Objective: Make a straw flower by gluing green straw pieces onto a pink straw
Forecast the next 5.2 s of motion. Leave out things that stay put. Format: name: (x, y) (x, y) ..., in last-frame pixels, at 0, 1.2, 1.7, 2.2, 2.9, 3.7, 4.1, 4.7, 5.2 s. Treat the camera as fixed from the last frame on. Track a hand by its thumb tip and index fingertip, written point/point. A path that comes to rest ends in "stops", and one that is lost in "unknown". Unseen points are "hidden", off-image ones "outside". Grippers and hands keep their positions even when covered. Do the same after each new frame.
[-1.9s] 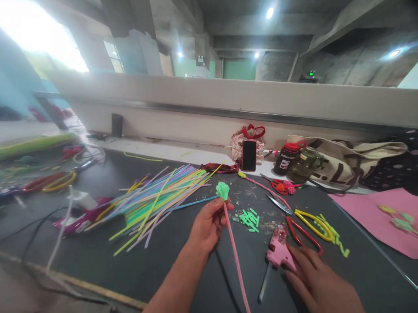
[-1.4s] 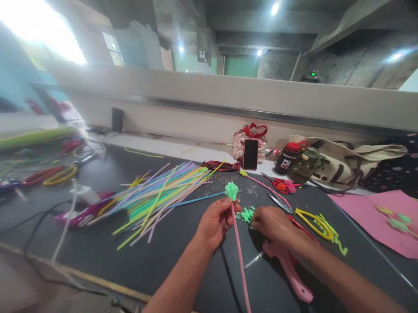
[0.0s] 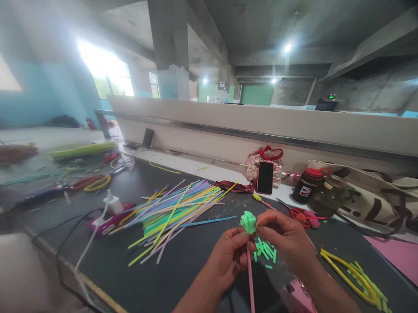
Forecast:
pink straw with green flower head: (249, 254) (246, 254) (250, 263) (246, 267) (249, 276) (256, 277) (256, 280) (265, 272) (254, 272)
left hand: (249, 232)/(250, 237) (247, 230)/(247, 234) (252, 239)/(253, 247) (253, 243)/(253, 255) (260, 250)/(257, 260) (258, 248)/(265, 259) (262, 254)/(260, 259) (253, 234)/(269, 256) (259, 246)/(261, 255)
right hand: (258, 230)/(259, 230) (257, 236)/(256, 219) (252, 243)/(250, 233) (251, 249)/(250, 234) (261, 254)/(250, 232) (263, 243)/(251, 235) (264, 248)/(252, 239) (269, 241)/(257, 223) (262, 235)/(251, 220)

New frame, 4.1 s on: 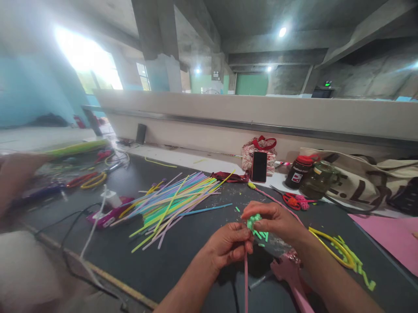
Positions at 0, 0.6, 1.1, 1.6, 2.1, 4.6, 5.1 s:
pink straw with green flower head: (246, 254) (254, 247) (245, 248) (238, 238) (242, 242) (271, 256) (271, 256)
pink hot glue gun: (289, 274) (289, 274) (289, 274) (289, 274) (289, 274) hidden (301, 294)
left hand: (252, 233)/(251, 237) (245, 216)/(260, 235) (250, 226)/(252, 234) (243, 223)/(244, 226) (249, 224)/(245, 228) (229, 240)/(235, 246) (219, 228)/(222, 230)
right hand: (253, 226)/(243, 220) (258, 220)/(248, 206) (252, 216)/(243, 204) (250, 220)/(241, 207) (247, 235)/(239, 212) unknown

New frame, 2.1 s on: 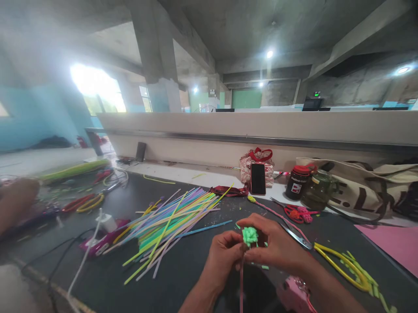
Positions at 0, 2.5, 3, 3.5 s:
pink straw with green flower head: (242, 265) (275, 280) stops
pink hot glue gun: (297, 294) hidden outside outside
left hand: (248, 244)/(245, 248) (229, 263)/(236, 269) (217, 250)/(222, 251) (228, 261)/(230, 265)

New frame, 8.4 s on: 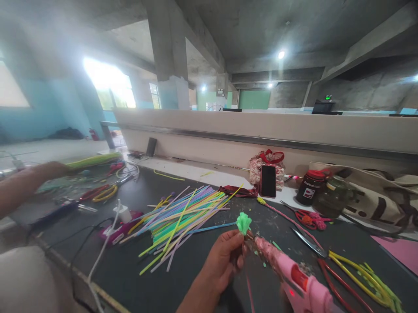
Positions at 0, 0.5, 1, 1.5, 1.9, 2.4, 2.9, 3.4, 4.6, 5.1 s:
pink straw with green flower head: (246, 256) (244, 257) (244, 262) (251, 273) (250, 268) (248, 262) stops
pink hot glue gun: hidden hidden (317, 297) (317, 308) (328, 287) stops
short green straw piece: hidden hidden hidden hidden hidden (262, 226) (252, 226) (251, 227) hidden hidden
left hand: (244, 235)/(248, 241) (244, 236)/(247, 240) (241, 232)/(246, 231) (248, 238)/(255, 239) (248, 238)/(255, 240) (246, 234)/(251, 238) (246, 234)/(249, 244) (247, 235)/(251, 242) (248, 233)/(252, 241) (246, 233)/(248, 245)

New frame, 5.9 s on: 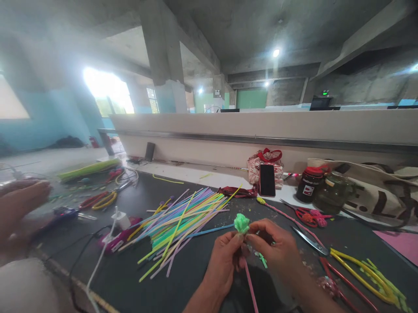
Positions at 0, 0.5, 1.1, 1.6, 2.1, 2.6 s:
pink straw with green flower head: (245, 260) (244, 264) (240, 267) (242, 265) (255, 275) (264, 296)
pink hot glue gun: (328, 288) (328, 288) (328, 288) (328, 288) (327, 303) outside
left hand: (243, 233)/(247, 244) (245, 238)/(247, 253) (249, 241)/(249, 260) (245, 237)/(249, 242) (250, 244)/(252, 248) (263, 263)/(266, 265)
right hand: (251, 234)/(251, 234) (245, 244)/(243, 240) (247, 246)/(247, 239) (298, 261)/(291, 258) unknown

